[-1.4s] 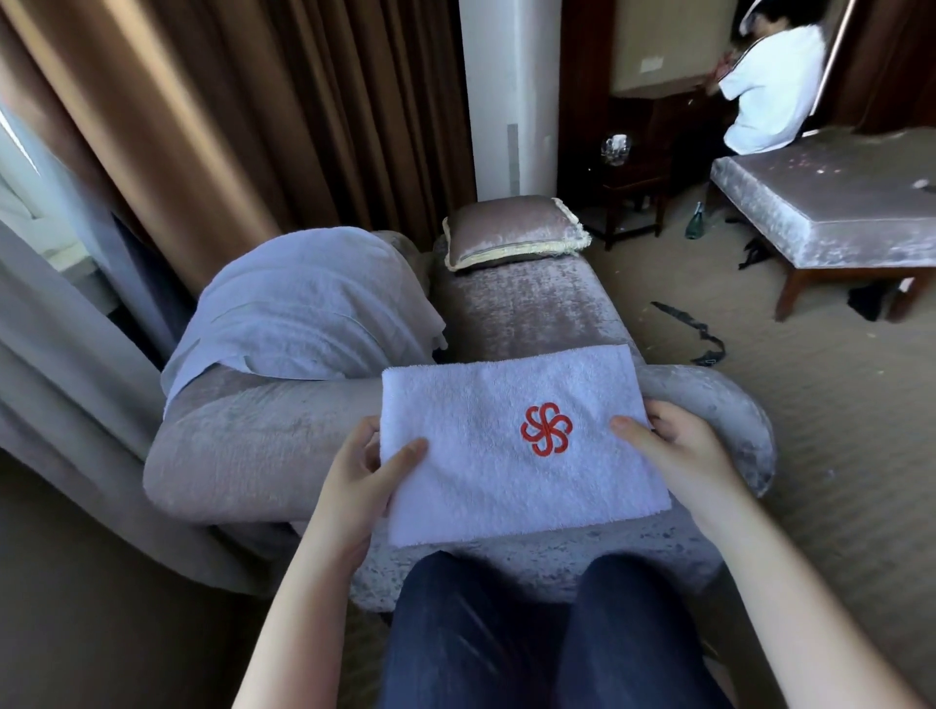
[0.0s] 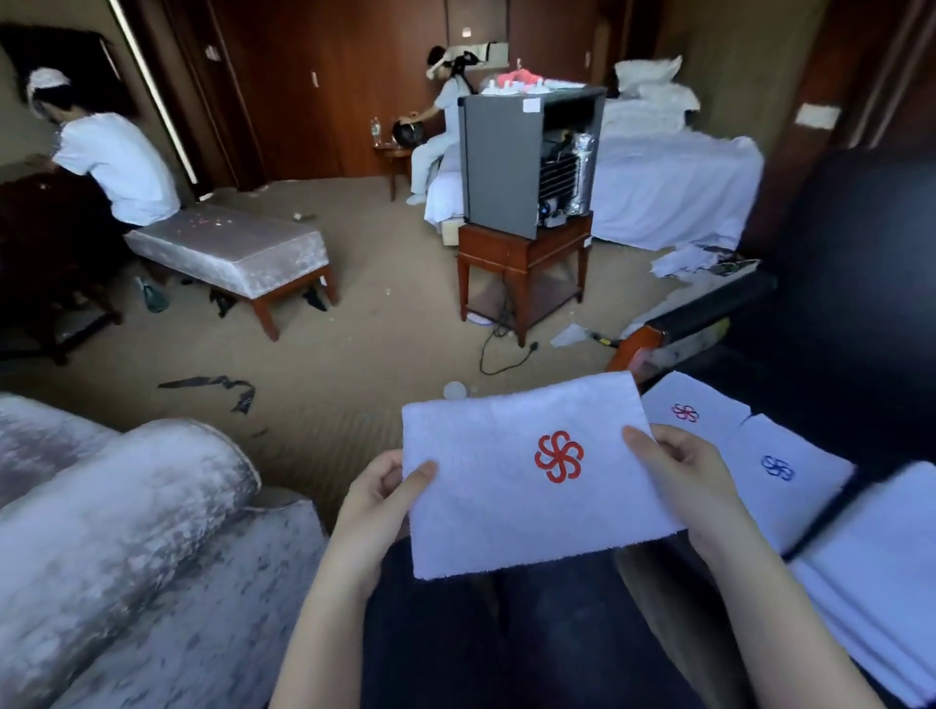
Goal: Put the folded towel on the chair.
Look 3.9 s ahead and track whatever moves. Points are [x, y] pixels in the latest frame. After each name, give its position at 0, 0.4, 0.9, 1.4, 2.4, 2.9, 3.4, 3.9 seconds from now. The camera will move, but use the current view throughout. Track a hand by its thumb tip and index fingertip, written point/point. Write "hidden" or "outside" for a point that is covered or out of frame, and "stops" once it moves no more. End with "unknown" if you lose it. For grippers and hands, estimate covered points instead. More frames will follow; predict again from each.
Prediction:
folded white towel with red flower logo: [538, 474] [705, 514] [725, 501] [679, 407] [674, 410] stops
left hand: [433, 462]/[435, 462] [607, 466]/[602, 469] [644, 472]/[644, 463] [635, 399]/[633, 399] [688, 434]/[668, 409] [690, 448]/[670, 413] [690, 443]/[667, 408] [652, 423]/[643, 402]
right hand: [626, 428]/[618, 440] [826, 502]/[811, 520] [832, 496]/[825, 485] [735, 374]/[735, 362] [713, 366]/[709, 359] [699, 381]/[688, 368] [696, 382]/[692, 365] [722, 420]/[723, 407]

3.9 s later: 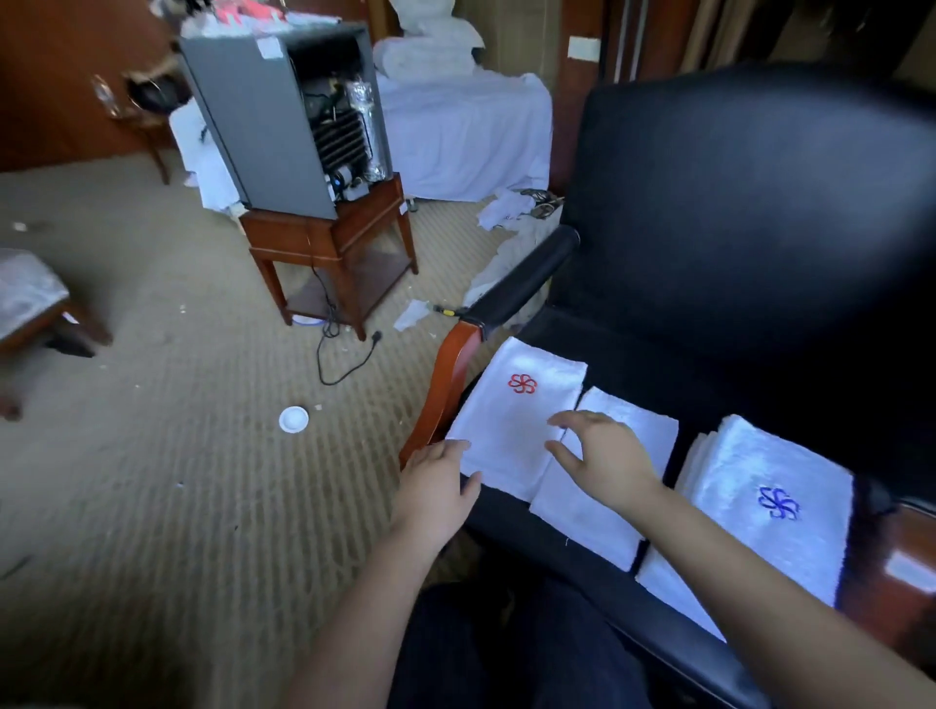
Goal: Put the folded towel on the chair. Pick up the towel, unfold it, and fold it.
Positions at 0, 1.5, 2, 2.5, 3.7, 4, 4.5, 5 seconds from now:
right hand: [549, 440]/[548, 418] outside unknown

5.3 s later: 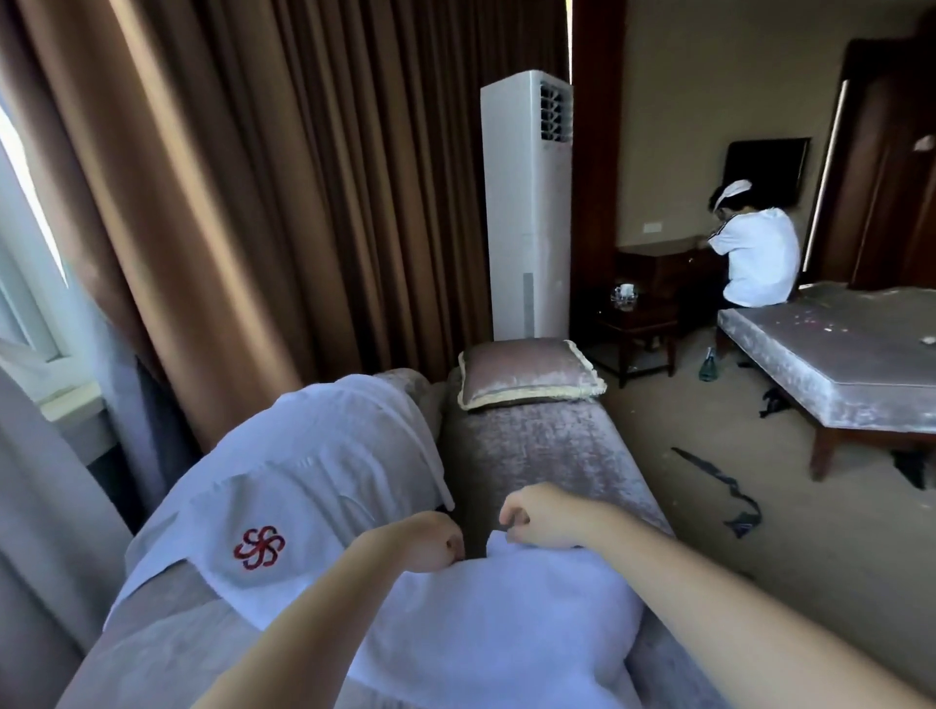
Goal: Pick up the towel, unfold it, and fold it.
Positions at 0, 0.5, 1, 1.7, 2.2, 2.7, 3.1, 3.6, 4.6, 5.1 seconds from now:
white towel with red flower logo and tag: [431, 599] [435, 577] [424, 528] [378, 637] [447, 559] [477, 541] [424, 542] [346, 502] [455, 664] [470, 642]
left hand: [450, 550]/[457, 562] [429, 479]/[433, 484] [397, 352]/[403, 360] [368, 451]/[368, 440] [325, 507]/[289, 519] [290, 473]/[247, 501] [130, 359]/[114, 381] outside outside [274, 476]/[280, 429]
right hand: [508, 530]/[498, 521] [585, 464]/[548, 443] [483, 417]/[453, 392] [448, 578]/[455, 594] [547, 414]/[557, 428] [636, 358]/[650, 362] [628, 501]/[647, 499] [648, 414]/[724, 436] [861, 355]/[824, 347] [679, 456]/[658, 456]

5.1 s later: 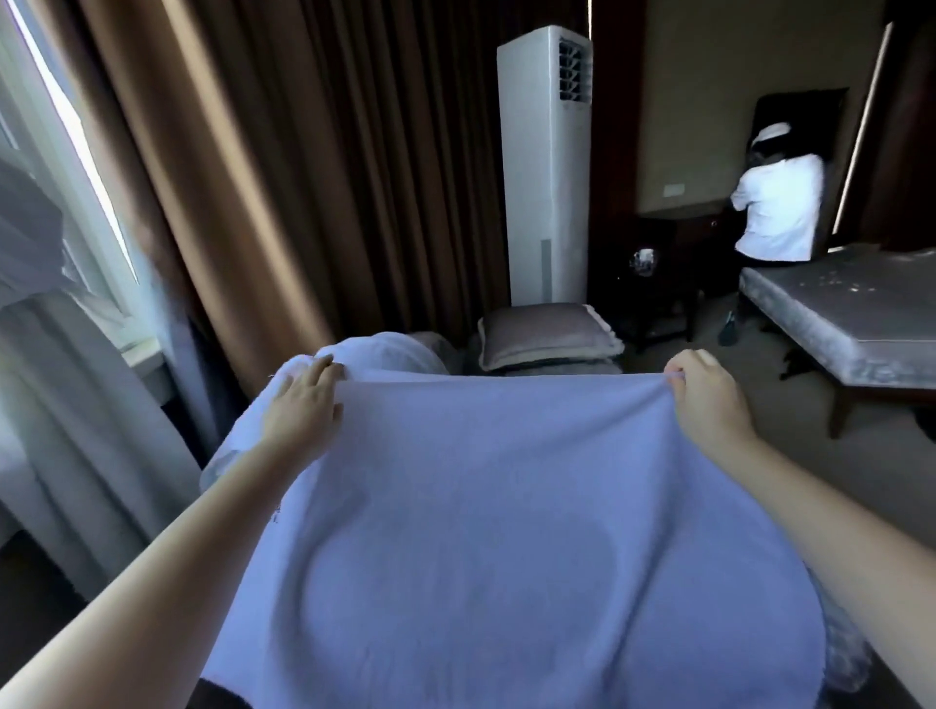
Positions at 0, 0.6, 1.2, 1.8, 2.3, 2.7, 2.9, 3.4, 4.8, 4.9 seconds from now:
white towel with red flower logo and tag: [505, 541] [446, 597] [463, 583] [486, 588] [468, 595] [470, 602] [475, 598] [486, 602] [495, 537] [495, 540]
left hand: [332, 403]/[335, 364] [559, 494]/[550, 494] [589, 504]/[573, 510] [579, 652]/[578, 625] outside/[535, 671] outside [526, 703]/[520, 691] [575, 708]/[539, 700] [476, 465]/[467, 473] [473, 476]/[468, 481]
right hand: [692, 382]/[672, 383] [743, 487]/[756, 498] [785, 498]/[809, 514] [784, 637]/[780, 646] outside outside outside outside/[629, 695] [818, 520]/[845, 558] [816, 521]/[838, 559]

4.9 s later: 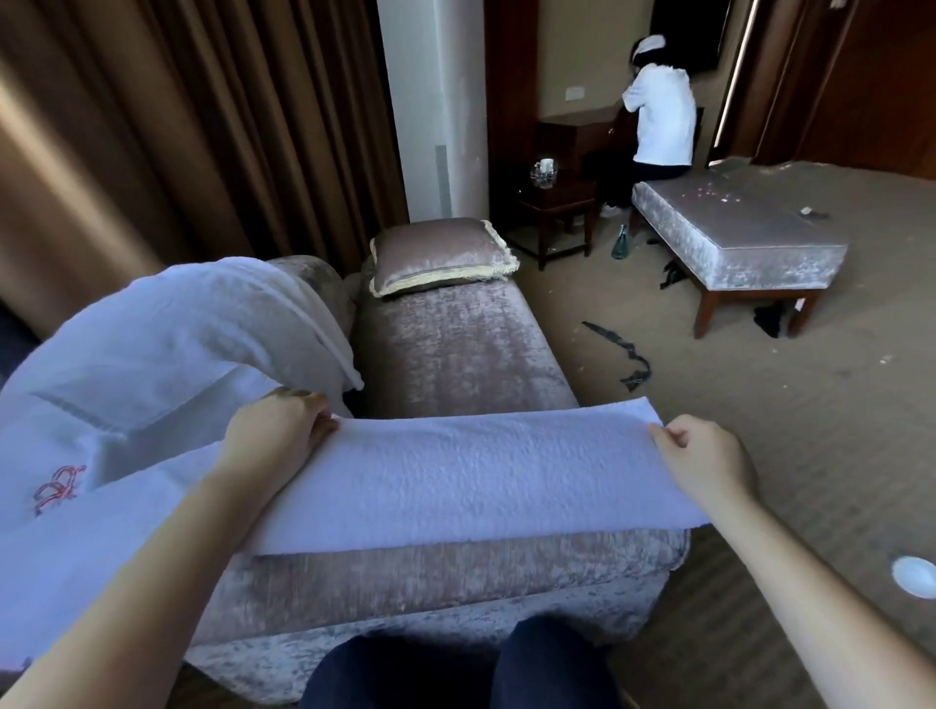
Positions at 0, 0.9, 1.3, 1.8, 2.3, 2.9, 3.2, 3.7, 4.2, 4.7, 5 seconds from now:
white towel with red flower logo and tag: [351, 485] [336, 485] [334, 483] [332, 489] [330, 488] [324, 495] [349, 496] [329, 496] [368, 497] [284, 495] [263, 492]
left hand: [319, 421]/[311, 427] [437, 525]/[425, 518] [421, 536]/[410, 527] [391, 534]/[401, 539] [361, 572]/[396, 564] [457, 456]/[457, 440] [413, 409]/[409, 415] [387, 437]/[401, 415] outside outside outside
right hand: [659, 425]/[673, 458] [682, 454]/[709, 495] [697, 467]/[715, 495] [702, 480]/[704, 505] [706, 500]/[710, 527] [670, 440]/[672, 423] [650, 416]/[635, 397] [561, 418]/[557, 412] [227, 534]/[214, 537] [107, 548]/[96, 519] [70, 490]/[96, 511]

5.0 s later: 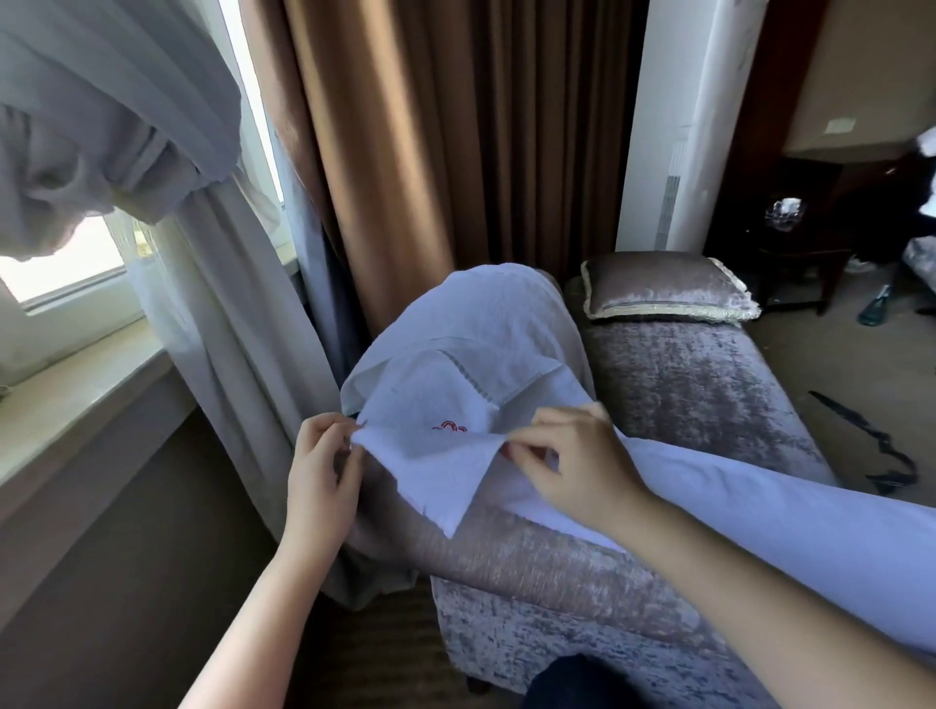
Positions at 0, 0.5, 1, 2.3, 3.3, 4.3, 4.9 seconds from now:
white towel with red flower logo and tag: [651, 490] [599, 491] [585, 479] [633, 493] [649, 506] [643, 505] [595, 499]
left hand: [356, 447]/[370, 438] [383, 455]/[365, 447] [380, 440]/[372, 445] [360, 414]/[371, 433] [348, 423]/[362, 443] [355, 439]/[363, 439] [438, 416]/[440, 410]
right hand: [515, 439]/[513, 460] [524, 398]/[526, 423] [512, 351]/[482, 303] [489, 505]/[509, 497] [574, 528]/[567, 538] [532, 533]/[535, 531] [508, 393]/[492, 374]

